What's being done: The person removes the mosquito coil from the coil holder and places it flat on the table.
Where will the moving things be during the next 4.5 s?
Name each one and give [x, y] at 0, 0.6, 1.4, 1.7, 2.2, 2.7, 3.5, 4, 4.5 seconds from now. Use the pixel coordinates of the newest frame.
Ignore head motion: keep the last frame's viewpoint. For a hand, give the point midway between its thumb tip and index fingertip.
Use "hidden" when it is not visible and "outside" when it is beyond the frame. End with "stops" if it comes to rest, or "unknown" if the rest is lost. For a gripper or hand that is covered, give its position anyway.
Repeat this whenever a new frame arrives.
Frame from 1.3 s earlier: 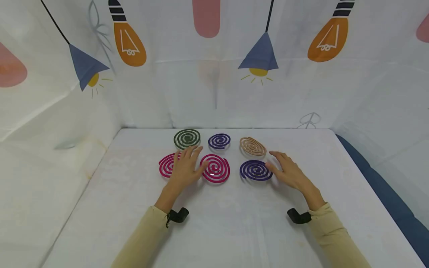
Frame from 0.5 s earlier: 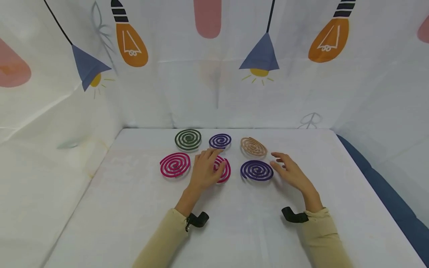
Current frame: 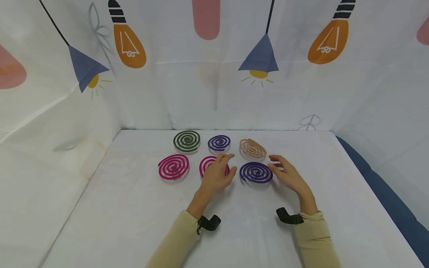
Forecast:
left hand: [236, 163] [242, 167] [245, 171] [246, 171] [245, 170] [247, 170] [248, 170] [250, 172] [252, 173]

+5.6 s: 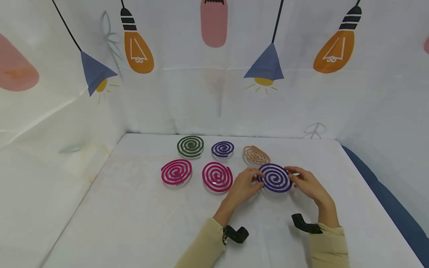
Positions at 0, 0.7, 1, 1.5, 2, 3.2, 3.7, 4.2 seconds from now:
large purple mosquito coil: [275, 178] [280, 177] [282, 177] [285, 178] [283, 180] stops
left hand: [266, 182] [272, 182] [274, 181] stops
right hand: [289, 172] [295, 172] [298, 172] [300, 175] [299, 177] stops

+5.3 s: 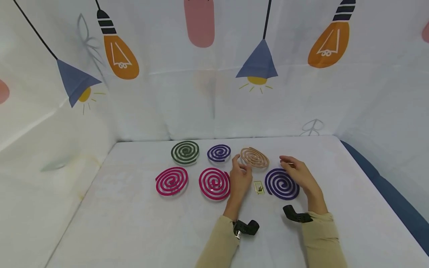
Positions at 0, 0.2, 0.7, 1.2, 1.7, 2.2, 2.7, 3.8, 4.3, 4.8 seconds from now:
tan mosquito coil: [255, 158] [255, 158] [254, 157] [254, 156] [254, 156] [255, 155] [257, 155] [264, 158] [267, 162] [270, 164]
left hand: [245, 161] [246, 160] [245, 159] [244, 159] [245, 160] [245, 159] [246, 158] [253, 161] [254, 163] [257, 164]
right hand: [283, 161] [280, 157] [272, 155] [270, 155] [271, 153] [271, 153] [273, 151] [280, 153] [281, 156] [282, 156]

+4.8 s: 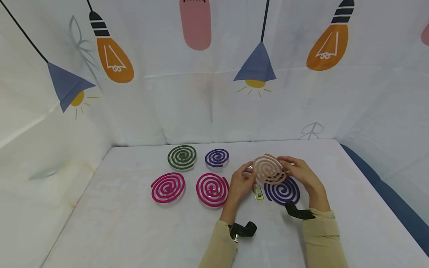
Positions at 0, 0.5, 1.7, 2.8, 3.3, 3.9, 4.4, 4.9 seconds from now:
tan mosquito coil: [269, 169] [271, 172] [277, 180] [281, 184] [282, 186] stops
left hand: [256, 169] [258, 170] [263, 175] [266, 179] [268, 181] stops
right hand: [282, 161] [283, 163] [286, 168] [289, 172] [290, 173] [292, 175] stops

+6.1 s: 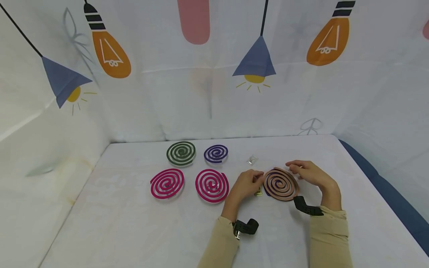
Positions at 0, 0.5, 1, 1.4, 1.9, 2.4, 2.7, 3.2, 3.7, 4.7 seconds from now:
left hand: [266, 177] [266, 174] [261, 168] [258, 167] [228, 161] [209, 164] [205, 169] [201, 174] [202, 179] [208, 184]
right hand: [290, 167] [288, 164] [283, 163] [274, 165] [264, 169] [255, 174] [247, 178] [232, 181] [228, 185] [231, 185]

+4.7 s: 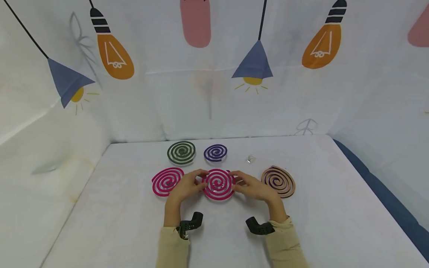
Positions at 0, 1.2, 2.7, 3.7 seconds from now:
pink mosquito coil: [219, 184] [219, 182] [225, 177] [230, 176]
left hand: [208, 182] [208, 180] [213, 177] [218, 176]
right hand: [231, 182] [231, 181] [234, 177] [240, 174]

